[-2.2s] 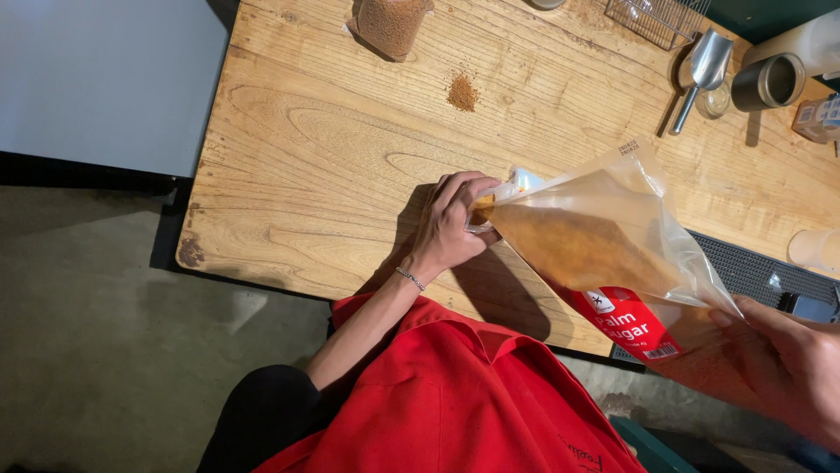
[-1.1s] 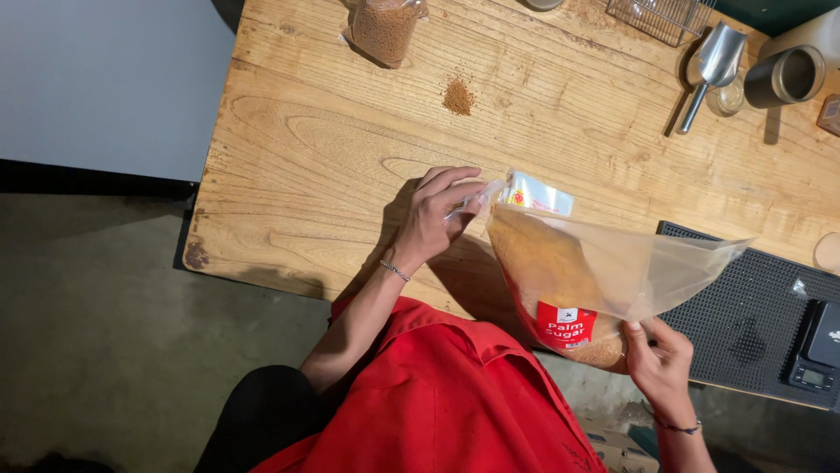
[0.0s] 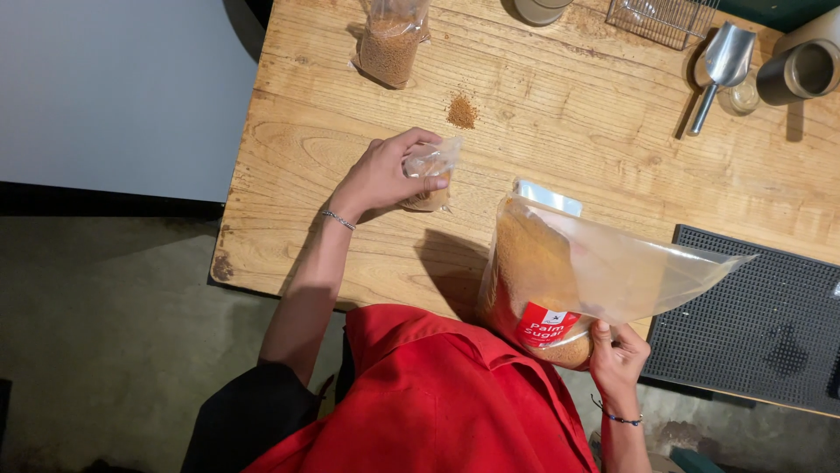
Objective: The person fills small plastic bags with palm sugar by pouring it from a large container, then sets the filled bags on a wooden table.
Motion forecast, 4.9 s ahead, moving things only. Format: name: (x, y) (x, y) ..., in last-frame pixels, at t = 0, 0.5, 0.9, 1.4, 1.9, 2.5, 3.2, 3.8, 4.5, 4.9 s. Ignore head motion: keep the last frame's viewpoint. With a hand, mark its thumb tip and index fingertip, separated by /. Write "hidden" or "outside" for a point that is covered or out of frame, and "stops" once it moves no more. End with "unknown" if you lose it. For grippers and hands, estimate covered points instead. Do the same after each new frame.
large palm sugar bag with red label: (558, 279) (556, 276) (557, 273) (571, 295) (580, 298) (570, 301) (601, 293) (599, 280) stops
small clear bag of palm sugar: (429, 177) (425, 190) (425, 198) (442, 219) (464, 231) (454, 220) (455, 228) stops
left hand: (447, 186)/(438, 147) (440, 189)/(433, 181) (427, 183)/(424, 180) (416, 207)/(434, 192) (476, 224)/(474, 223) (446, 228)/(450, 222) (459, 231)/(462, 244) (463, 232)/(455, 250) (472, 242)/(460, 252) (470, 243)/(464, 248)
right hand: (601, 322)/(592, 330) (599, 321)/(588, 326) (599, 318)/(587, 323) (636, 337)/(634, 358) (629, 343)/(621, 363) (630, 343)/(625, 363) (703, 335)/(696, 336) (715, 321)/(691, 305) (717, 332)/(689, 308) (724, 322)/(689, 308)

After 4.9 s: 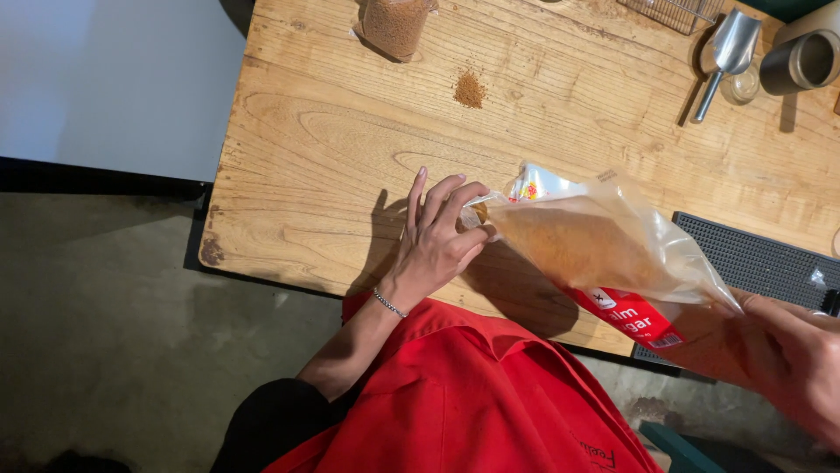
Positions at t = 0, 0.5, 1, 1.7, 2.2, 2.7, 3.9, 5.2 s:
large palm sugar bag with red label: (614, 267) (614, 265) (614, 268) (574, 268) (547, 267) (578, 224) outside outside
small clear bag of palm sugar: (478, 214) (476, 212) (476, 212) (464, 194) (394, 85) (391, 29) (391, 29) (410, 58)
left hand: (488, 229)/(484, 235) (486, 230)/(481, 235) (480, 229)/(478, 232) (445, 208)/(457, 203) (383, 50)/(392, 56) outside (365, 89)/(386, 107) (382, 47)/(381, 24)
right hand: (749, 312)/(712, 298) (743, 317)/(711, 302) (737, 318)/(713, 311) (623, 307)/(617, 326) (589, 303)/(581, 315) (615, 266)/(610, 297) outside (442, 46)/(444, 18)

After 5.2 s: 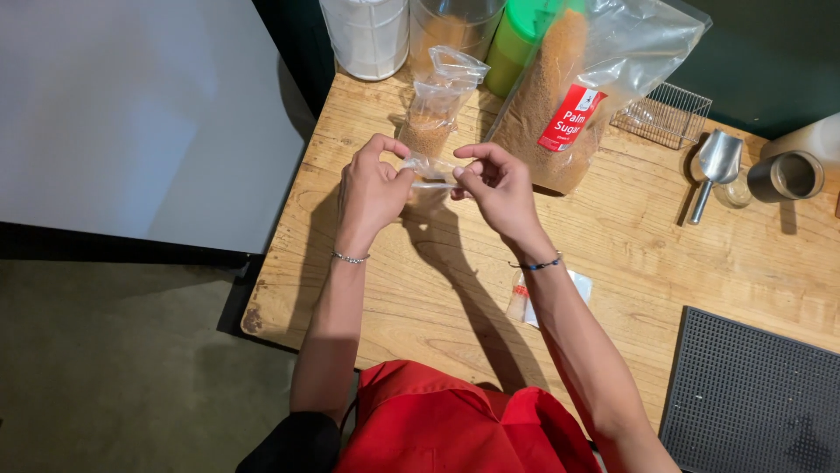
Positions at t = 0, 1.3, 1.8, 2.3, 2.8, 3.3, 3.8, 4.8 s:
large palm sugar bag with red label: (567, 102) (567, 102) (567, 104) (576, 111) (653, 259) (624, 332) (645, 334) (640, 312)
small clear bag of palm sugar: (429, 181) (490, 262) (497, 245) (497, 238) (496, 249) (490, 259) stops
left hand: (408, 175)/(409, 158) (468, 242)/(464, 236) (482, 232)/(478, 234) (477, 229)/(476, 231) (477, 232)/(474, 238) (480, 243)/(480, 247) stops
right hand: (455, 171)/(457, 152) (528, 252)/(517, 240) (569, 169)/(611, 128) (610, 136)/(597, 141) (712, 270)/(741, 311) (693, 335)/(720, 375) (733, 334)/(757, 376) (672, 389)/(743, 303)

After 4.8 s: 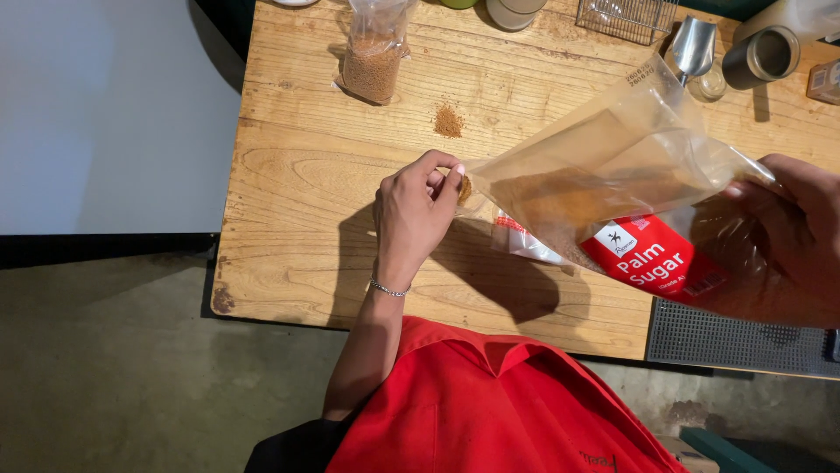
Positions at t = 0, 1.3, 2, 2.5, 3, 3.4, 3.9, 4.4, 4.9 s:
large palm sugar bag with red label: (637, 210) (639, 207) (632, 213) (624, 220) (583, 249) (534, 276) (505, 279) (507, 274) (508, 268)
small clear bag of palm sugar: (467, 189) (469, 191) (469, 190) (465, 190) (457, 187) (391, 162) (304, 54) (325, 17) outside
left hand: (457, 172)/(457, 175) (452, 172)/(452, 174) (458, 167)/(456, 172) (450, 164)/(450, 171) (450, 155)/(451, 167) (361, 112)/(368, 110) outside outside outside
right hand: (673, 287)/(746, 181) (682, 287)/(752, 178) (686, 312)/(750, 185) (683, 295)/(749, 203) (666, 262)/(656, 278) (585, 261)/(589, 247) (543, 267)/(545, 253) (538, 269)/(538, 255) (551, 250)/(546, 243)

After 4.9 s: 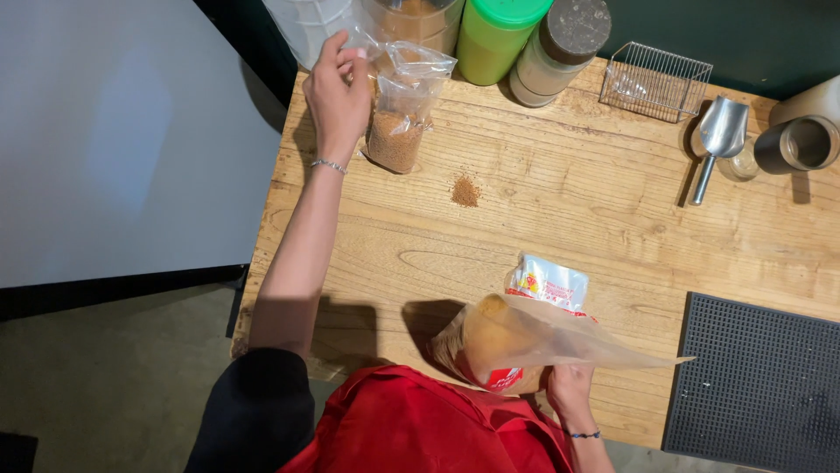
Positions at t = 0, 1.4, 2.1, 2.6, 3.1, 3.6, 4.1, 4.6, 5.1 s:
large palm sugar bag with red label: (514, 344) (536, 142) stops
small clear bag of palm sugar: (369, 72) (352, 94) stops
pack of plastic bags with red print: (549, 285) (556, 299) (550, 305) (544, 300) (543, 301) (543, 304) (539, 301) stops
left hand: (361, 53)/(348, 33) (532, 329)/(541, 300) (565, 368)/(570, 315) (562, 359)/(570, 312) (554, 355)/(564, 308) (558, 358)/(562, 306) (549, 353)/(562, 307) (536, 346)/(564, 307) (544, 348)/(587, 327)
right hand: (559, 331)/(554, 322) (600, 312)/(602, 311) (577, 354)/(569, 338) (567, 342)/(568, 330) (556, 341)/(551, 337) (550, 345)/(548, 335) (544, 343)/(544, 340) (553, 341)/(547, 333) (561, 340)/(558, 331)

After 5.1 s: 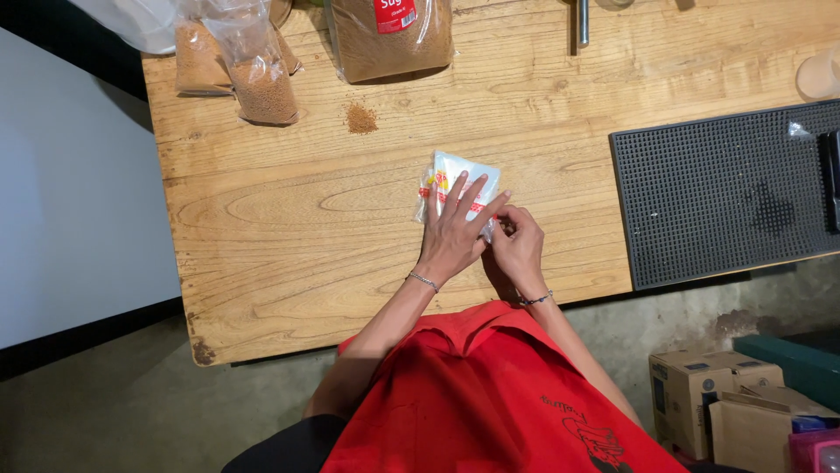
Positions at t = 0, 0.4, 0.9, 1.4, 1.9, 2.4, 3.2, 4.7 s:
pack of plastic bags with red print: (461, 192) (468, 196) (480, 187) (470, 194) stops
empty clear plastic bag: (490, 230) (517, 232) (664, 208) (545, 204) (424, 234) (428, 249) (437, 242) (435, 208)
left hand: (481, 235)/(505, 195) (497, 224)/(500, 213) (532, 246)/(525, 184) (455, 248)/(469, 238) (443, 265)/(437, 257) (394, 232)/(402, 237) (418, 239)/(416, 232) (410, 233)/(419, 205)
right hand: (495, 222)/(490, 215) (531, 230)/(528, 231) (777, 257)/(769, 273) (639, 206)/(638, 214) (435, 267)/(440, 261) (463, 231)/(467, 236) (470, 217)/(467, 231) (458, 230)/(440, 217)

